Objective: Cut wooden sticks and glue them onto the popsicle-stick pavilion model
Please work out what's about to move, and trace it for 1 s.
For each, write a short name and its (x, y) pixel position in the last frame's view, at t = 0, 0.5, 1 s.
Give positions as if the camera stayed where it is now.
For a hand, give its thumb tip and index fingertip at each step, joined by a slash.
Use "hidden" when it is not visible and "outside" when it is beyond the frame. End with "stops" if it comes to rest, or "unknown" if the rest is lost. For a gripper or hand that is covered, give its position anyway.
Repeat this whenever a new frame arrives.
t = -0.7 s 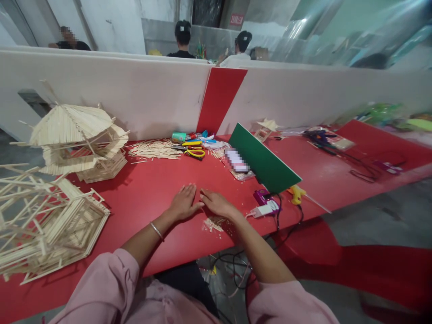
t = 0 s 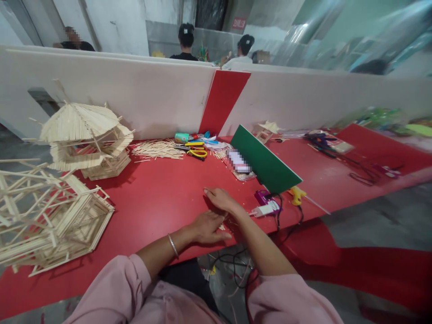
left hand: (231, 237)/(232, 212) (234, 228)/(234, 200) (227, 221)/(231, 213)
right hand: (205, 191)/(202, 189) (211, 187)/(212, 194) (211, 189)/(212, 194)

